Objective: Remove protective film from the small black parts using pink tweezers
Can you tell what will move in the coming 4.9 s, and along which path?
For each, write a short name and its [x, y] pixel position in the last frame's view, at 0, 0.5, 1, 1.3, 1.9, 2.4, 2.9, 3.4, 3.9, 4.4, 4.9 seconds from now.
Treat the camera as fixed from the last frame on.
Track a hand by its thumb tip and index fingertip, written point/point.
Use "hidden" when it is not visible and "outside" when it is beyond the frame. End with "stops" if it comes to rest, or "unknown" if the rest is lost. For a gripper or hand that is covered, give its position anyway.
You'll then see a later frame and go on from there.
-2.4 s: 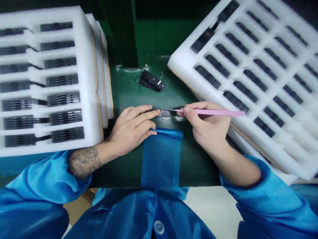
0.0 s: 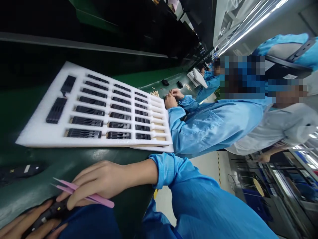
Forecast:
pink tweezers: [84, 194] [89, 178] [99, 184] [98, 214] [99, 207] [97, 207] [96, 207] [100, 200] [109, 176] [107, 179] [73, 203]
blue film sheet: [92, 222] [92, 222] [107, 238] [103, 238] outside outside outside outside outside stops
small flat black part: hidden hidden hidden [58, 224] [58, 224] [58, 224] [58, 224] [58, 224] [64, 218] [59, 221] outside
right hand: [70, 205]/[67, 206] [90, 181]/[72, 189] [78, 238]/[73, 222] outside/[85, 235] outside/[63, 232] outside/[65, 236] outside/[65, 237] [74, 229]/[75, 220] [85, 196]/[87, 193] [85, 197]/[86, 194] [55, 227]/[54, 221]

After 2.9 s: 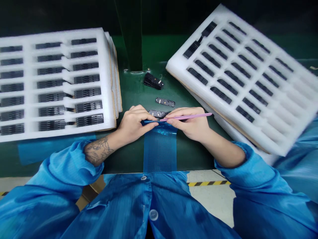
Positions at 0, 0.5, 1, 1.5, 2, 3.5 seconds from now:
pink tweezers: [187, 117] [192, 115] [196, 112] [193, 112] [168, 110] [195, 113]
small flat black part: [158, 114] [158, 114] [160, 114] [158, 114] [141, 114] [160, 114]
left hand: [157, 123]/[156, 121] [158, 124]/[156, 122] [160, 126]/[158, 124] [160, 125]/[158, 124] [144, 127]/[144, 125] [160, 125]/[159, 124]
right hand: [166, 122]/[165, 117] [172, 116]/[171, 115] [176, 111]/[175, 112] [175, 112]/[175, 112] [159, 112]/[158, 111] [176, 112]/[175, 113]

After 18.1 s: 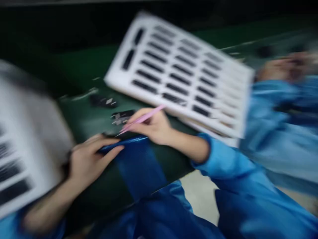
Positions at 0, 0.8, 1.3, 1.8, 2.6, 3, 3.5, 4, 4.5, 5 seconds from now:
pink tweezers: [142, 119] [132, 131] [152, 117] [152, 113] [150, 121] [151, 120] [151, 120] [148, 124] stops
blue film sheet: [139, 166] [130, 170] [133, 172] [136, 175] stops
small flat black part: hidden hidden [120, 144] [122, 138] stops
left hand: [120, 149]/[121, 143] [121, 149]/[117, 146] [122, 152]/[118, 148] [125, 157]/[121, 152] [125, 154]/[122, 150] stops
right hand: [123, 131]/[124, 127] [117, 144]/[117, 140] [134, 120]/[138, 119] [134, 119]/[139, 118] [133, 129]/[135, 128] [133, 128]/[137, 129] [133, 128]/[137, 128] [137, 125]/[131, 127] [137, 127]/[130, 129] [136, 131]/[132, 128]

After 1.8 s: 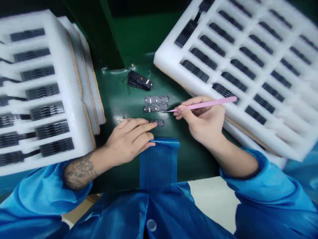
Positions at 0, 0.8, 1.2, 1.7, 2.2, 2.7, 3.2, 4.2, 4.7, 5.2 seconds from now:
pink tweezers: [202, 105] [195, 113] [195, 113] [196, 112] [199, 116] [198, 117] [196, 116] [192, 113] [192, 111] [194, 110]
right hand: [176, 107]/[181, 107] [169, 118]/[172, 117] [170, 117]/[173, 118] [170, 116]/[174, 117] [183, 114]/[174, 115] [183, 116]/[170, 116] [177, 120]/[172, 116] [172, 117]/[171, 116] [170, 115]/[171, 116] [173, 113]/[176, 115]

